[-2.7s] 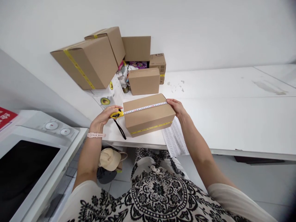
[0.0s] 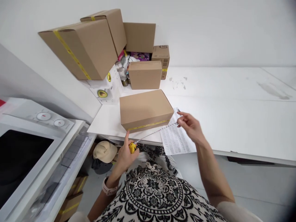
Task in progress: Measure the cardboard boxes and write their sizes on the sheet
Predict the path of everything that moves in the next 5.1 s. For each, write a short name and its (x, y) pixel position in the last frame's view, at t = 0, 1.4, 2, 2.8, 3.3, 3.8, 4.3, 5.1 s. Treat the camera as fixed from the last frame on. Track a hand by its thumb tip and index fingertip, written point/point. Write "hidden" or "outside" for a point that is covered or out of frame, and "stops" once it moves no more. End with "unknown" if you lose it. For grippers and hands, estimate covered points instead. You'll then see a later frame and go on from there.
yellow tape measure: hidden (142, 131) (168, 115) (173, 116) (173, 116) (162, 117) (160, 127) (147, 120)
right hand: (178, 120)/(177, 114) (167, 70)/(168, 72) (151, 75)/(152, 75) (151, 78)/(153, 79) (151, 78)/(153, 79) (161, 68)/(162, 67) (184, 114)/(185, 116) (188, 119)/(185, 121)

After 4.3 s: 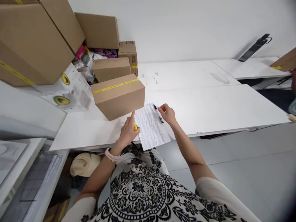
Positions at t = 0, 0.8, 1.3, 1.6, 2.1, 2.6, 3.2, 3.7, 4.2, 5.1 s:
yellow tape measure: (136, 126) (123, 122) stops
black and white pen: (158, 113) (156, 119) (168, 104) stops
left hand: (138, 128)/(134, 111) (141, 118)/(144, 112) (152, 114)/(155, 114) stops
right hand: (156, 109)/(158, 111) (162, 113)/(160, 115) (160, 104)/(161, 104) (158, 106)/(159, 107) (156, 109)/(160, 111) stops

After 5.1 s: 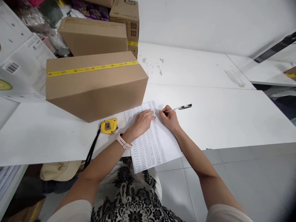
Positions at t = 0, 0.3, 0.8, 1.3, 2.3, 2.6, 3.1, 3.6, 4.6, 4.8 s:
black and white pen: (176, 109) (176, 109) (177, 108) (177, 109) (178, 108) (169, 122) (157, 147) stops
left hand: (148, 118)/(156, 119) (148, 117)/(156, 119) (147, 118)/(156, 119) (148, 118)/(156, 119) (147, 118)/(155, 119) (147, 118)/(155, 120) (138, 184)/(139, 183) (83, 205)/(85, 202) (136, 145)/(132, 133) (127, 133)/(126, 129)
right hand: (159, 112)/(164, 114) (159, 112)/(164, 114) (160, 111)/(164, 114) (160, 112)/(164, 114) (161, 110)/(165, 113) (164, 111)/(159, 110) outside/(83, 219) outside (100, 180)/(102, 164) (129, 129)/(130, 117)

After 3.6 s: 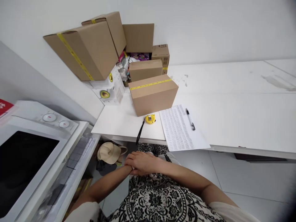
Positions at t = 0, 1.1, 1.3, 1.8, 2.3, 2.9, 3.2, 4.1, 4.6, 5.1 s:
cardboard box with yellow tape: (153, 94) (153, 94) (153, 94) (152, 93) (151, 94) (151, 94) (151, 94) (150, 94) (154, 112) (154, 118)
yellow tape measure: (150, 119) (150, 119) (150, 119) (151, 119) (157, 120) (159, 120) (155, 121) (129, 106) (134, 149) (114, 136)
left hand: (137, 163)/(137, 162) (172, 126)/(168, 120) (164, 121)/(163, 120) (152, 120)/(148, 116) (157, 124)/(157, 114) (160, 125)/(160, 115) (158, 126)/(156, 120) (132, 110)/(133, 103) (137, 155)/(140, 144) (118, 140)/(124, 130)
right hand: (130, 176)/(124, 167) (157, 133)/(159, 124) (169, 114)/(169, 108) (164, 97)/(167, 88) (164, 107)/(162, 104) (163, 119)/(165, 116) (172, 86)/(174, 91) (177, 84)/(177, 90) (180, 134)/(179, 135) (199, 110)/(198, 117)

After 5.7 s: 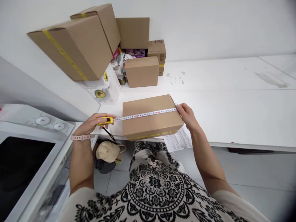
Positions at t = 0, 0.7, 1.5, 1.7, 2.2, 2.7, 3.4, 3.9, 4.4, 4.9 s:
yellow tape measure: (106, 121) (113, 120) (114, 120) (114, 120) (142, 166) (165, 165) (161, 152) (156, 143) (121, 148) (106, 139)
left hand: (108, 119)/(115, 118) (115, 117)/(121, 118) (117, 117)/(120, 117) (118, 118)/(120, 118) (145, 165)/(151, 145) (169, 162)/(165, 145) (163, 142)/(160, 132) (154, 135)/(158, 132) (119, 150)/(117, 137) (96, 140)/(104, 128)
right hand: (176, 105)/(178, 110) (172, 107)/(176, 111) (173, 106)/(176, 114) (173, 106)/(178, 114) (166, 81)/(168, 88) (145, 97)/(150, 99) (145, 97)/(150, 98) (145, 97)/(150, 98) (186, 95)/(181, 98) (181, 126)/(179, 115)

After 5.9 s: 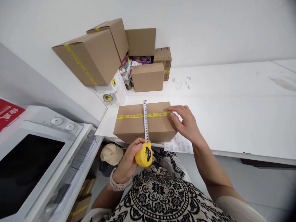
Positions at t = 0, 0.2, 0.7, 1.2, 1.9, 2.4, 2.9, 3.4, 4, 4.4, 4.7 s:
cardboard box with yellow tape: (145, 122) (145, 124) (145, 124) (145, 124) (145, 124) (145, 124) (140, 115) (134, 106) stops
yellow tape measure: (144, 155) (145, 152) (149, 161) (151, 161) (150, 157) (160, 161) (160, 137) (168, 122) (178, 125) stops
black and white pen: (189, 116) (189, 116) (189, 116) (189, 116) (189, 116) (189, 116) (192, 121) (199, 115) (200, 111) (204, 115) (205, 113)
left hand: (144, 144)/(147, 144) (144, 140)/(148, 142) (148, 147)/(151, 149) (149, 148)/(152, 139) (147, 145)/(151, 139) (166, 175)/(163, 146) (165, 145)/(162, 130) (169, 125)/(171, 117) (181, 130)/(187, 122) stops
right hand: (172, 113)/(164, 110) (161, 104)/(153, 101) (151, 106)/(144, 105) (151, 106)/(144, 105) (150, 106)/(144, 105) (184, 136)/(182, 130) (195, 121)/(197, 122) (200, 113)/(195, 110) (196, 105)/(190, 106) (188, 111)/(191, 114) (189, 112)/(193, 115)

